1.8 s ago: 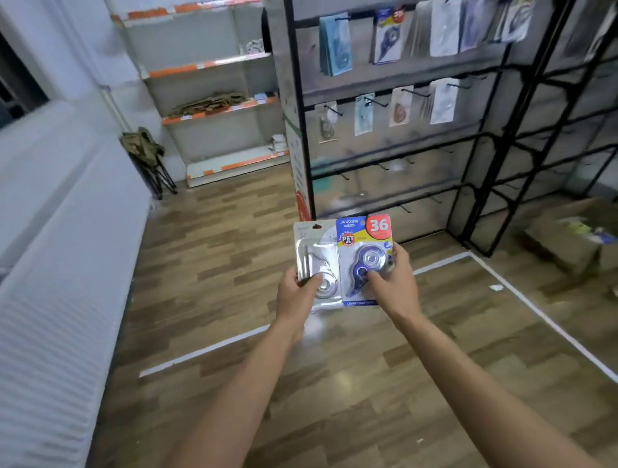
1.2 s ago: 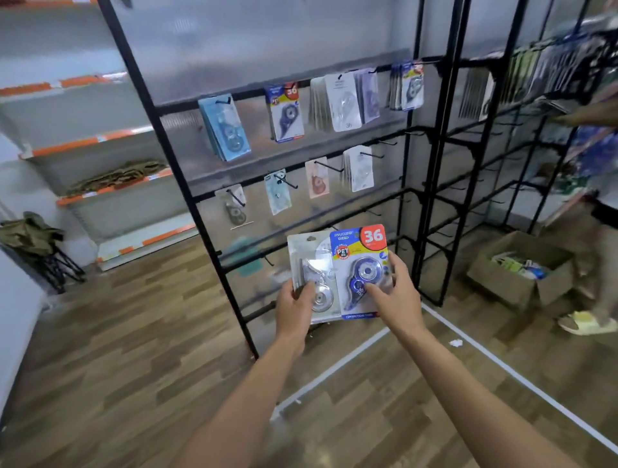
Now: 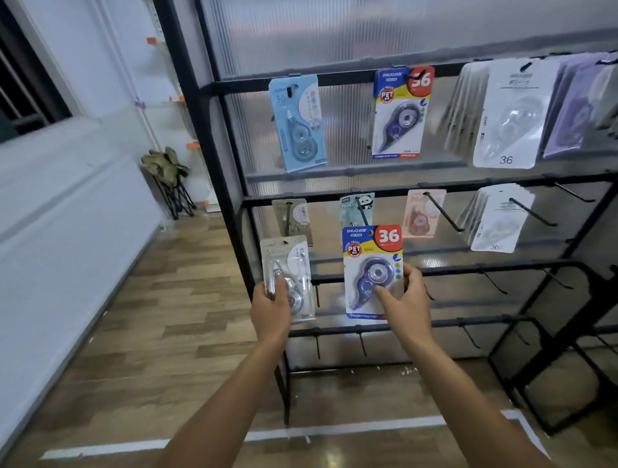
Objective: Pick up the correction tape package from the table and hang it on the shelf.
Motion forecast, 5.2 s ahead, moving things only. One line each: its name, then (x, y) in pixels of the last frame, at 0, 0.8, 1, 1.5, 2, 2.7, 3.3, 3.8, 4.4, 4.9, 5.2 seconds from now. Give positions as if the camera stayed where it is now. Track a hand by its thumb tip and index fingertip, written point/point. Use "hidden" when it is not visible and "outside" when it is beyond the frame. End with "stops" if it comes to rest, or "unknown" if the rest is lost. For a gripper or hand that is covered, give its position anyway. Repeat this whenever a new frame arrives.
beige correction tape package: (288, 278) (291, 228) stops
blue 36 correction tape package: (374, 272) (361, 225) (366, 218) (408, 146) (422, 123) (410, 119) (405, 115) stops
left hand: (279, 276)/(280, 289) (283, 228)/(280, 238) (273, 219)/(266, 225) (321, 200)/(316, 191) (354, 203)/(350, 196) (372, 196)/(365, 190) (331, 244)/(324, 237) outside unknown
right hand: (374, 288)/(391, 270) (358, 238)/(376, 220) (365, 228)/(384, 210) (407, 160)/(430, 123) (428, 129)/(448, 92) (413, 131)/(427, 95) (345, 234)/(347, 201) outside unknown

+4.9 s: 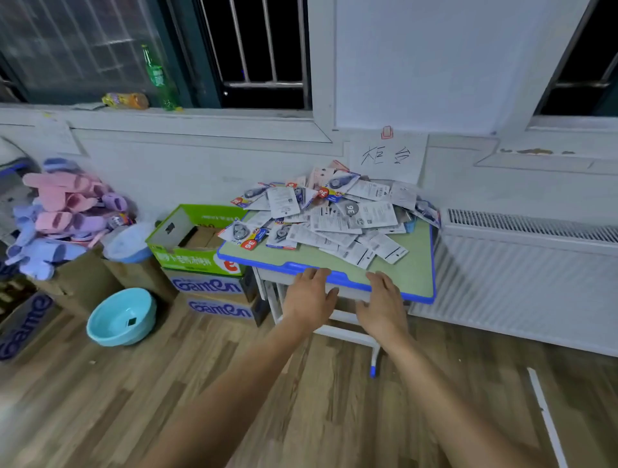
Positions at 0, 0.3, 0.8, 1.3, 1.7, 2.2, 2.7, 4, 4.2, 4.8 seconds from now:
blue 36 correction tape package: (336, 185) (336, 185) (336, 185) (341, 181) (343, 183) (386, 184) (519, 301) hidden hidden hidden
blue 36 correction tape package: (367, 213) (367, 213) (367, 213) (367, 213) (373, 191) (402, 198) (522, 351) hidden hidden hidden
left hand: (335, 285)/(326, 267) (326, 243)/(321, 228) (331, 211)/(332, 200) (340, 190)/(331, 182) (343, 185)/(331, 181) (385, 187)/(376, 171) (506, 309)/(519, 271) unknown
right hand: (360, 298)/(369, 270) (350, 261)/(358, 244) (368, 235)/(378, 213) (367, 230)/(375, 201) (374, 199)/(377, 190) (409, 205)/(410, 197) (525, 359)/(536, 361) unknown

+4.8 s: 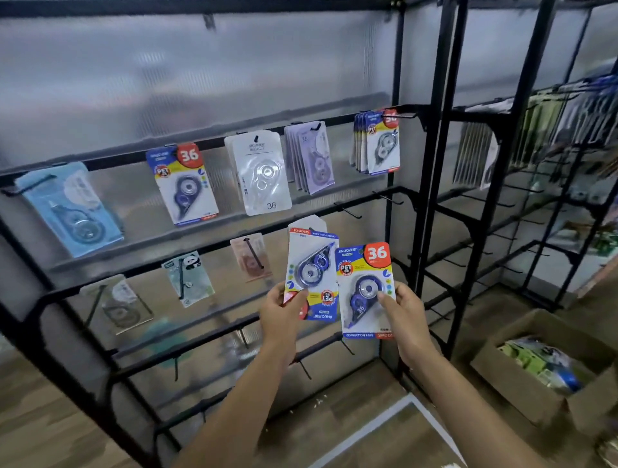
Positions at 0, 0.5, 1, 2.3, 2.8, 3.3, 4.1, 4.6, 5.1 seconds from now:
blue 36 correction tape package: (312, 274) (289, 250) (211, 255) (148, 258) (142, 245) (183, 190) (183, 187) (183, 187) hidden
blue 36 correction tape package: (366, 290) (343, 239) (248, 222) (185, 186) (185, 185) hidden hidden hidden hidden
left hand: (304, 292)/(299, 287) (276, 248)/(272, 248) (213, 260)/(206, 245) (120, 231)/(122, 232) (114, 213)/(112, 212) (161, 155)/(163, 156) (199, 251)/(182, 242) (109, 461)/(95, 446) unknown
right hand: (376, 290)/(374, 288) (354, 239)/(350, 235) (258, 221)/(254, 215) (198, 176)/(203, 161) (198, 187)/(194, 172) (223, 191)/(218, 178) (232, 263)/(223, 252) (129, 455)/(107, 448) unknown

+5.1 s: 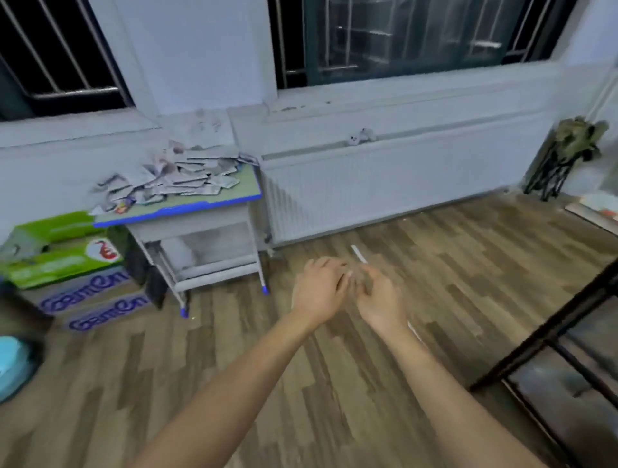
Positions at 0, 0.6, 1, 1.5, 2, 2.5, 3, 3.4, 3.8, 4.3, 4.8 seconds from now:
blue 36 correction tape package: hidden (107, 181) (107, 181) (107, 181) (107, 181) (111, 178) (110, 164) (151, 150) (187, 153) (248, 200) (340, 288)
white correction tape package: hidden (140, 175) (140, 175) (140, 175) (140, 175) (137, 173) (147, 151) (161, 151) (197, 162) (241, 218) (341, 326)
left hand: (348, 270)/(347, 261) (168, 221)/(164, 216) (133, 201)/(126, 198) (124, 188)/(116, 186) (113, 181)/(104, 175) (116, 180)/(95, 181) (109, 169)/(98, 166) (142, 154)/(144, 151) (181, 160)/(178, 154) (233, 213)/(238, 201) (346, 271)/(344, 269)
right hand: (359, 281)/(358, 264) (180, 229)/(177, 221) (145, 206)/(146, 199) (144, 187)/(148, 180) (125, 176)/(141, 164) (137, 184)/(144, 168) (149, 150)/(149, 155) (161, 155)/(163, 150) (195, 169)/(196, 165) (231, 231)/(241, 221) (338, 353)/(343, 343)

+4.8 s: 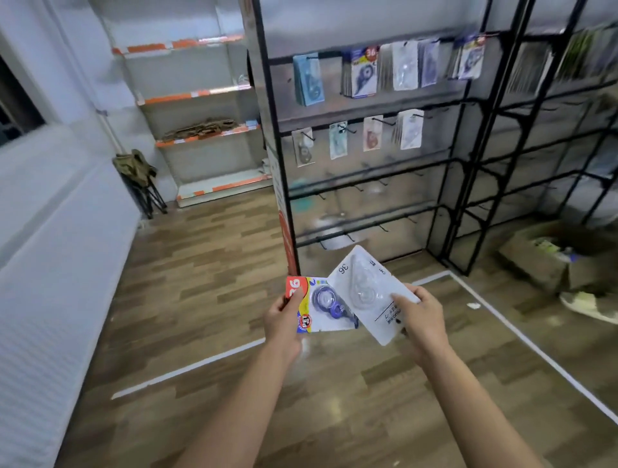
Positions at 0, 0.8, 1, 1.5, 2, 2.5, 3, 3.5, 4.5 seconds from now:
blue 36 correction tape package: (322, 304) (415, 190) (428, 175) (429, 147) (413, 139) (413, 128) (408, 108) (389, 113) (362, 75)
white correction tape package: (372, 294) (465, 188) (475, 169) (469, 144) (436, 136) (434, 136) (414, 129) stops
left hand: (306, 293)/(304, 294) (413, 178)/(411, 177) (424, 161)/(422, 164) (421, 134)/(424, 136) (405, 127)/(408, 126) (406, 117)/(408, 116) (403, 95)/(405, 96) (385, 97)/(385, 100) (357, 53)/(352, 60)
right hand: (394, 300)/(390, 291) (490, 180)/(493, 188) (495, 170)/(493, 164) (474, 127)/(475, 127) (433, 120)/(435, 122) (429, 120)/(431, 121) (416, 116)/(416, 122) (413, 116)/(420, 120) (418, 115)/(418, 125)

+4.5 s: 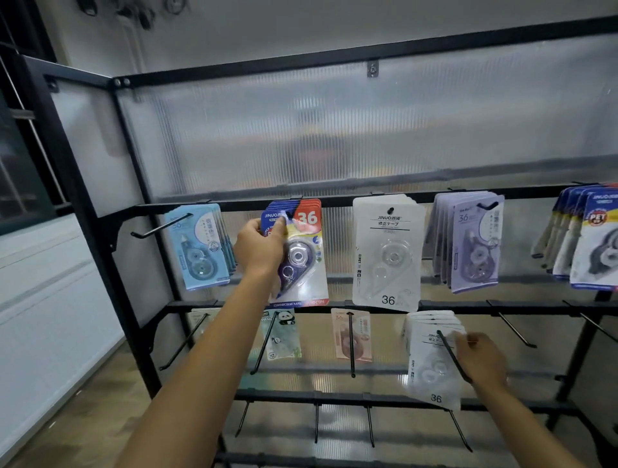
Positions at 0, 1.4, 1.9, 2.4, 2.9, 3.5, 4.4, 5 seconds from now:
left hand: (280, 215)/(272, 225) outside unknown
right hand: (457, 332)/(458, 349) outside unknown

